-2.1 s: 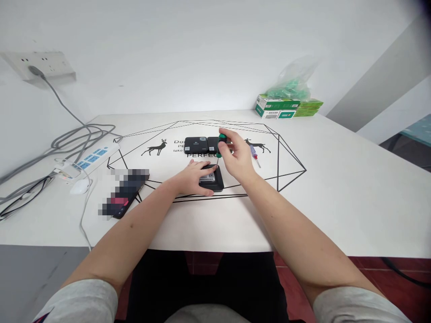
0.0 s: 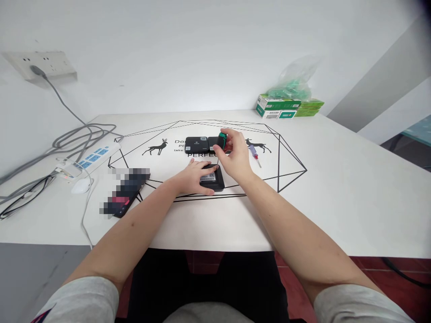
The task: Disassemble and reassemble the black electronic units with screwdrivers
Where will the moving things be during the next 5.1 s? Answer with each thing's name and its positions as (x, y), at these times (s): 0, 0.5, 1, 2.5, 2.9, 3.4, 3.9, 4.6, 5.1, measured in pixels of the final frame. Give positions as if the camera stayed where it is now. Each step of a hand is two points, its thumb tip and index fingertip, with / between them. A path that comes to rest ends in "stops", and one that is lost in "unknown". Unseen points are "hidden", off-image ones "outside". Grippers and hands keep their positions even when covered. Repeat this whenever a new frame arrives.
green and black screwdriver: (222, 144) (219, 143) (220, 142) (225, 140) (230, 137) (229, 136) (230, 136) (214, 148) (210, 154)
left hand: (214, 194)/(219, 168) (214, 194)/(218, 168) (214, 194)/(218, 168) (214, 195)/(218, 167) (213, 174)/(212, 170) (208, 168)/(206, 169) (176, 157)/(177, 155) (213, 191)/(214, 167) (211, 188)/(215, 170)
right hand: (217, 148)/(218, 131) (216, 147)/(220, 127) (217, 148)/(216, 128) (221, 144)/(221, 125) (225, 139)/(233, 116) (225, 137)/(236, 119) (226, 139)/(236, 118) (210, 153)/(210, 133) (204, 157)/(204, 143)

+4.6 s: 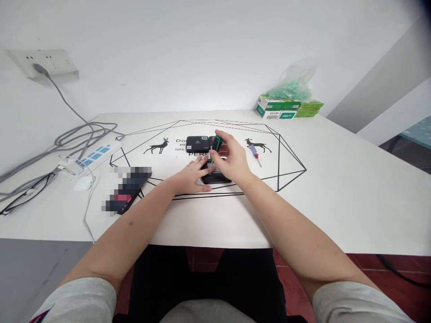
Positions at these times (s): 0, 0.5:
right hand: (211, 152)/(212, 132) (206, 156)/(206, 142)

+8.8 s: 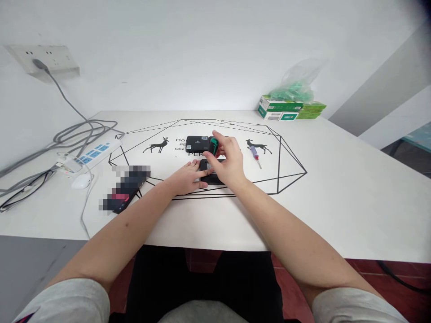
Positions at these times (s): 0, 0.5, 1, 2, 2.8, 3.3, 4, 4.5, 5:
right hand: (207, 153)/(209, 133) (206, 154)/(208, 140) (208, 154)/(211, 138) (209, 153)/(210, 135) (203, 155)/(207, 136) (203, 156)/(207, 136) (216, 154)/(209, 136) stops

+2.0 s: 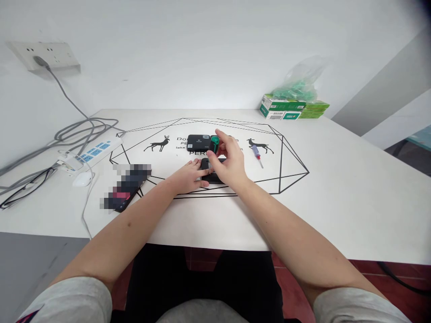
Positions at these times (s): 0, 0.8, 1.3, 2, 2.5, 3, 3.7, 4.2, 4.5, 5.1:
green and black screwdriver: (213, 146) (214, 147) (212, 148) (214, 149) (215, 147) (214, 149) (215, 148) (222, 143) (230, 137) (226, 137)
left hand: (209, 184)/(214, 170) (210, 184)/(214, 170) (209, 184)/(215, 169) (210, 186)/(212, 164) (209, 185)/(211, 165) (210, 186)/(212, 165) (210, 185)/(212, 165) (210, 172)/(207, 172) (186, 155)/(187, 158) (212, 188)/(209, 159)
right hand: (210, 152)/(212, 133) (204, 153)/(209, 134) (205, 155)/(208, 135) (217, 153)/(211, 134) (218, 152)/(212, 134) (216, 154)/(210, 136) (217, 153)/(212, 135) (222, 146)/(224, 127) (231, 141)/(237, 120) (224, 142)/(228, 124)

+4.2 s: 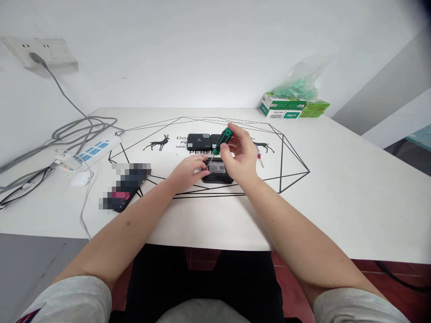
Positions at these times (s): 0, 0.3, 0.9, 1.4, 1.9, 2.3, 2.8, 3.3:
green and black screwdriver: (223, 142) (231, 136) (227, 136) (223, 140) (215, 144) stops
black electronic unit with white label: (218, 170) (218, 170) (218, 171) (220, 180) stops
left hand: (210, 171)/(208, 172) (186, 154)/(186, 157) (212, 188)/(210, 159) (214, 203)/(213, 163) stops
right hand: (223, 146)/(225, 126) (232, 140)/(239, 119) (225, 141)/(229, 123) (221, 145)/(221, 127) (211, 147)/(212, 132) (207, 147)/(212, 135) (217, 139)/(211, 131) (211, 144)/(212, 130)

